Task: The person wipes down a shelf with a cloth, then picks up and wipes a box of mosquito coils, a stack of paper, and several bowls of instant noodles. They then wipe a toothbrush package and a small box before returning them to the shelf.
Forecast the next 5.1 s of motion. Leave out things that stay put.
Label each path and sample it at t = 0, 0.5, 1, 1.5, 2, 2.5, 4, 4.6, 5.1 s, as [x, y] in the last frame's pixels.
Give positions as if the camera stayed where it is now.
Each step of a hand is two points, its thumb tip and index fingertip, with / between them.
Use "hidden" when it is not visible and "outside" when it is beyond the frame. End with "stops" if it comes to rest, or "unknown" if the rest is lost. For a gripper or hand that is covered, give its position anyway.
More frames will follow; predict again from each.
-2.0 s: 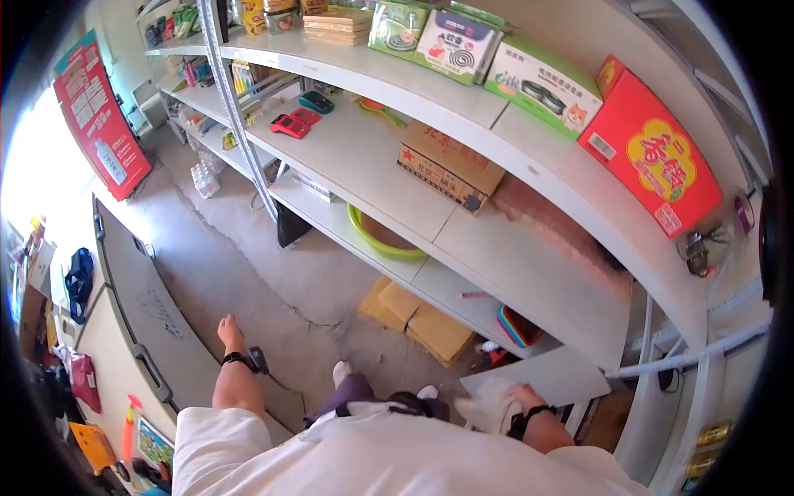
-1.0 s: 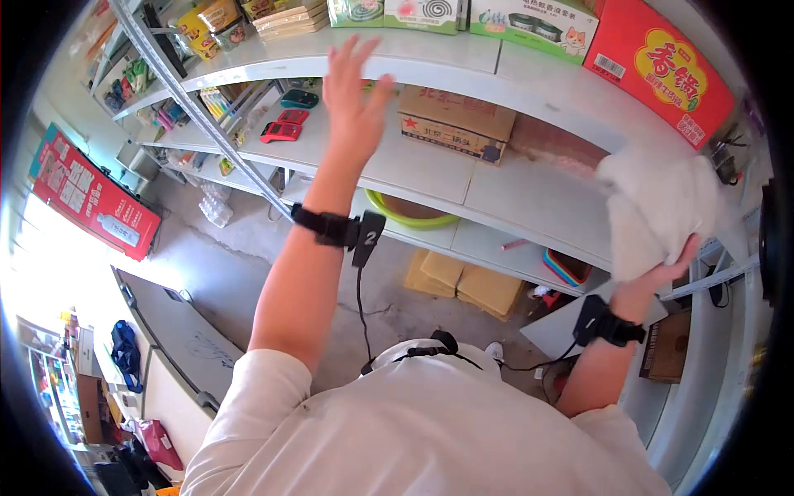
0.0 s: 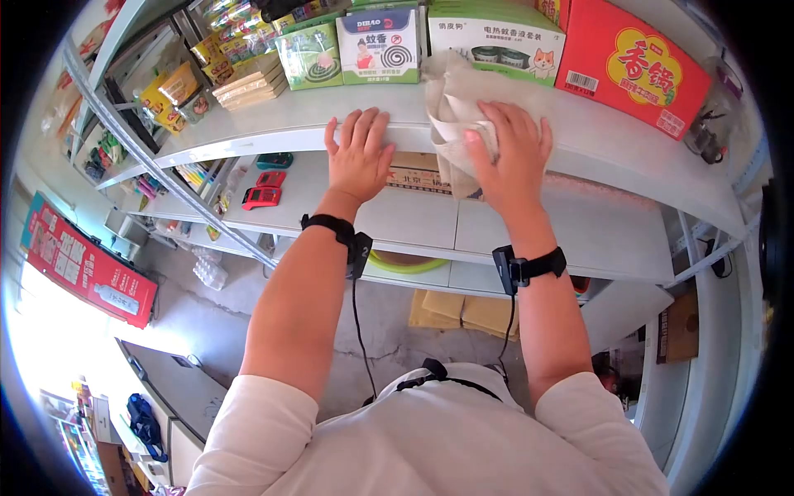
beige cloth: [459, 118] [610, 140] [698, 177] [691, 169] [682, 160] [689, 172] [387, 94] [242, 130] [198, 149]
left hand: [388, 147]/[385, 115] [384, 142]/[387, 115] [385, 142]/[391, 116] [391, 137]/[393, 111] [399, 137]/[390, 110] [393, 143]/[384, 113] [310, 150]/[317, 115] [254, 149]/[235, 116] [175, 161]/[185, 146]
right hand: [471, 137]/[487, 108] [636, 169]/[640, 146] [714, 201]/[715, 189] [707, 194]/[707, 183] [702, 194]/[699, 178] [709, 193]/[705, 189] [384, 116]/[408, 105] [240, 141]/[250, 135] [368, 45]/[361, 7]

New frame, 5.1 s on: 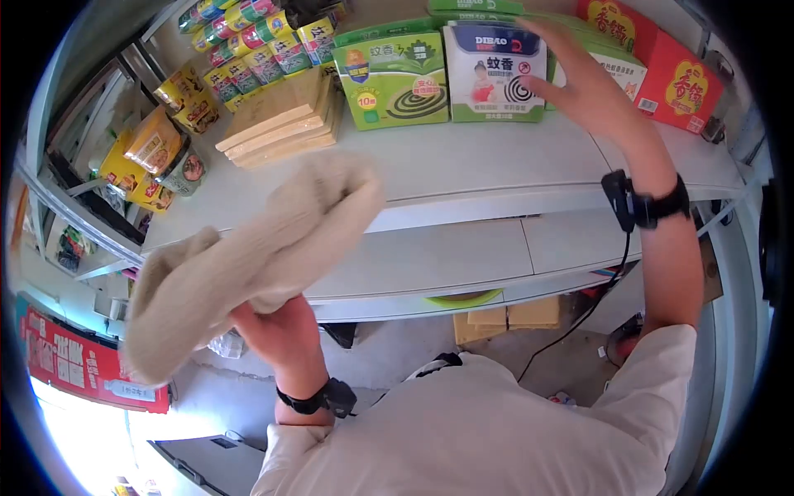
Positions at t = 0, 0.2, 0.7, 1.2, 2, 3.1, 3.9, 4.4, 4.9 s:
beige cloth: [254, 260] [288, 254] [325, 257] [256, 340] [279, 339] [591, 334] [354, 399] [350, 403] [481, 417]
white and blue mosquito coil box: [496, 72] [496, 74] [561, 133] [368, 300] [327, 363] [632, 348] [456, 365] [443, 377] [549, 358]
left hand: [223, 296]/[221, 255] [252, 289]/[242, 247] [289, 287]/[280, 245] [342, 375]/[272, 265] [273, 334]/[305, 285] [607, 362]/[601, 316] [386, 437]/[382, 395] [387, 439]/[387, 406] [522, 434]/[516, 396]
right hand: [532, 82]/[522, 25] [538, 81]/[521, 28] [601, 162]/[607, 125] [392, 366]/[376, 360] [312, 438]/[305, 367] [664, 382]/[656, 346] [483, 401]/[465, 370] [448, 419]/[443, 386] [560, 407]/[571, 375]

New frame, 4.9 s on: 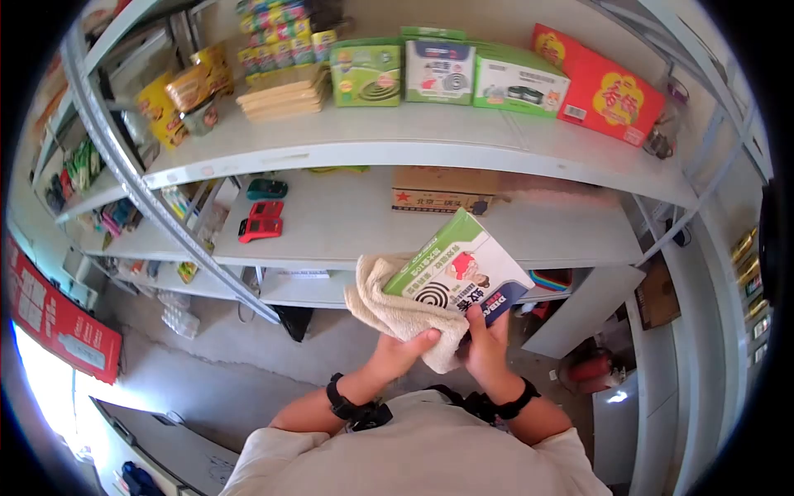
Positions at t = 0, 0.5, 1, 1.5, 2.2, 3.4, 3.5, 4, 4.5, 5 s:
beige cloth: [395, 310] [469, 268] [457, 263] [338, 267] [314, 281] [407, 183] [391, 189] [275, 134] [250, 134] [253, 137]
white and blue mosquito coil box: [462, 275] [550, 271] [517, 259] [451, 246] [401, 290] [479, 187] [484, 168] [447, 82] [441, 75] [441, 75]
left hand: [434, 332]/[429, 298] [498, 304]/[491, 276] [492, 295]/[481, 253] [361, 299]/[364, 256] [330, 313]/[333, 265] [446, 217]/[420, 166] [408, 210]/[379, 169] [278, 139]/[272, 132] [249, 147]/[251, 136] [257, 153]/[257, 137]
right hand: [470, 307]/[479, 282] [570, 301]/[575, 274] [551, 284]/[559, 252] [450, 269]/[454, 247] [381, 288]/[401, 272] [512, 177]/[498, 139] [512, 152]/[503, 112] [453, 63]/[449, 46] [447, 59]/[435, 37] [361, 67]/[354, 43]

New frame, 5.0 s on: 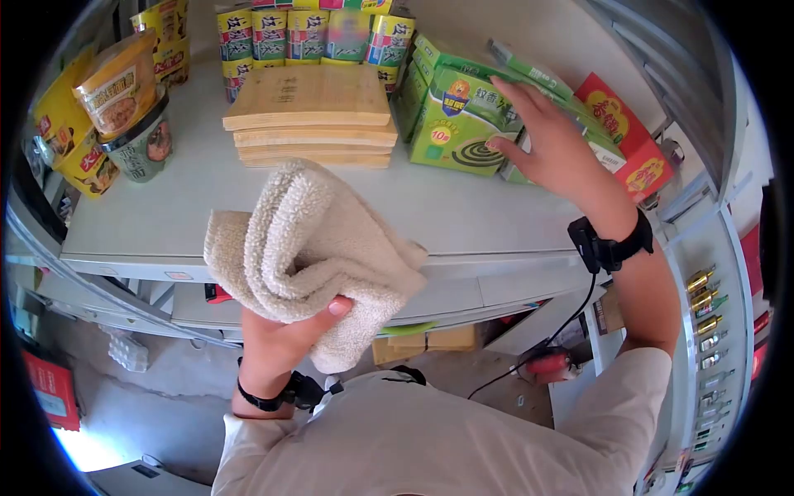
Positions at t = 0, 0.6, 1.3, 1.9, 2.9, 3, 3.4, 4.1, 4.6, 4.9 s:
beige cloth: [313, 258] [300, 288] [500, 373] [540, 370] [592, 359] [582, 365] [590, 383] [586, 386] [582, 380] [558, 388]
green mosquito coil box: [469, 124] [500, 275] [539, 343] [567, 355] [620, 354] [617, 357] [601, 379] [601, 369] [615, 353] [578, 340]
left hand: [347, 312]/[315, 251] [335, 336]/[327, 276] [527, 399]/[519, 348] [555, 382]/[543, 358] [601, 384]/[597, 356] [594, 387]/[586, 360] [587, 403]/[595, 373] [593, 398]/[585, 373] [594, 391]/[585, 372] [577, 388]/[566, 367]
right hand: [506, 136]/[505, 87] [538, 318]/[568, 263] [584, 379]/[590, 339] [606, 363]/[604, 343] [648, 371]/[637, 354] [643, 377]/[635, 360] [617, 392]/[626, 371] [621, 386]/[621, 370] [635, 364]/[632, 347] [603, 360]/[597, 341]

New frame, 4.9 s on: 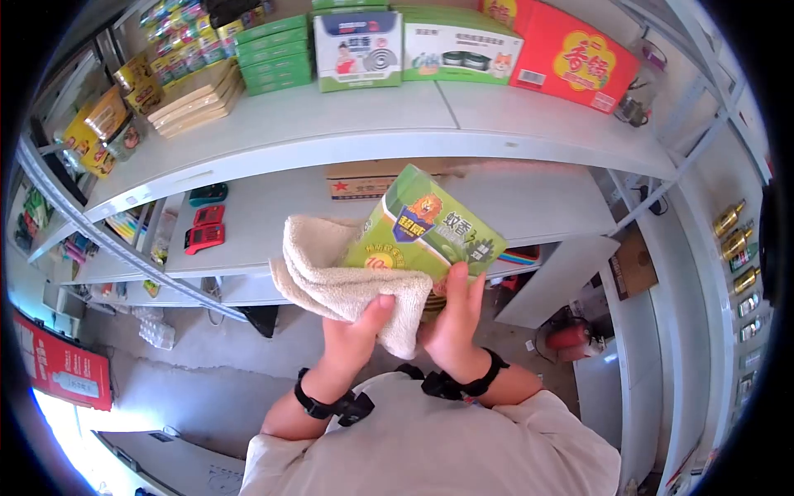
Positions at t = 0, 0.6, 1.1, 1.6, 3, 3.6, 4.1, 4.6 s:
beige cloth: [341, 283] [181, 241] [152, 244] [145, 283] [114, 296] [98, 303] [110, 310] [194, 321]
green mosquito coil box: [424, 238] [249, 219] [250, 66] [260, 66] hidden [267, 70] stops
stack of tan paper notebooks: [192, 93] [192, 93] [192, 93] [192, 93] [84, 177] [107, 284] [135, 309] [265, 359]
left hand: [384, 294]/[370, 262] [210, 267]/[196, 235] [161, 255]/[152, 237] [153, 289]/[141, 274] [105, 303]/[116, 287] [96, 304]/[102, 290] [114, 321]/[105, 295] [198, 344]/[196, 314]
right hand: [456, 266]/[457, 240] [243, 225]/[252, 181] [233, 58]/[245, 31] [256, 52]/[245, 35] [77, 197]/[78, 175] [103, 305]/[108, 291] [133, 323]/[138, 312] [271, 368]/[259, 350]

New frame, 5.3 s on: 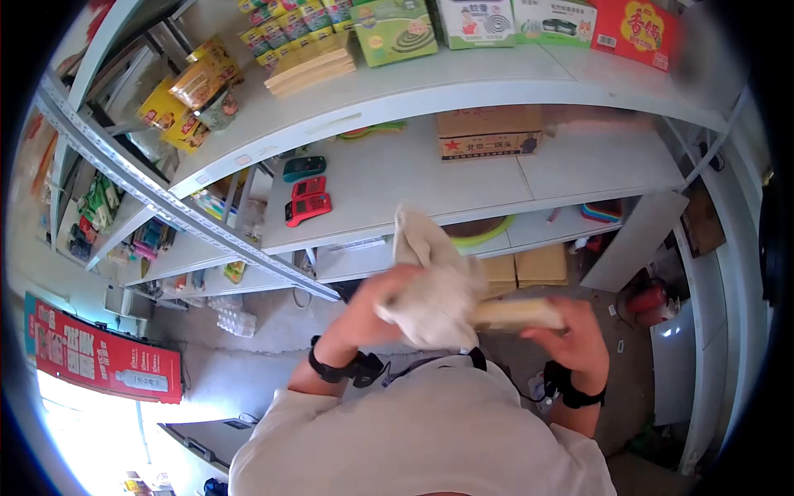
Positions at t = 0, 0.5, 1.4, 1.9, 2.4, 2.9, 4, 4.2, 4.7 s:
beige cloth: [434, 285] [332, 350] [444, 279] [327, 335] [251, 391] [233, 372] [193, 271] [187, 276] [179, 287]
stack of tan paper notebooks: [511, 315] [402, 349] [515, 274] [426, 325] [289, 359] [256, 326] [246, 80] [246, 79] [216, 108]
left hand: [433, 329]/[443, 282] [357, 369]/[329, 332] [453, 316]/[460, 278] [323, 354]/[343, 319] [255, 395]/[257, 368] [219, 369]/[238, 346] [181, 271]/[193, 261] [176, 276]/[189, 267] [168, 286]/[180, 276]
right hand: [526, 335]/[530, 314] [431, 364]/[431, 327] [545, 293]/[549, 273] [472, 358]/[446, 356] [320, 397]/[288, 394] [272, 330]/[249, 324] [272, 75]/[266, 65] [273, 84]/[268, 67] [177, 90]/[191, 66]

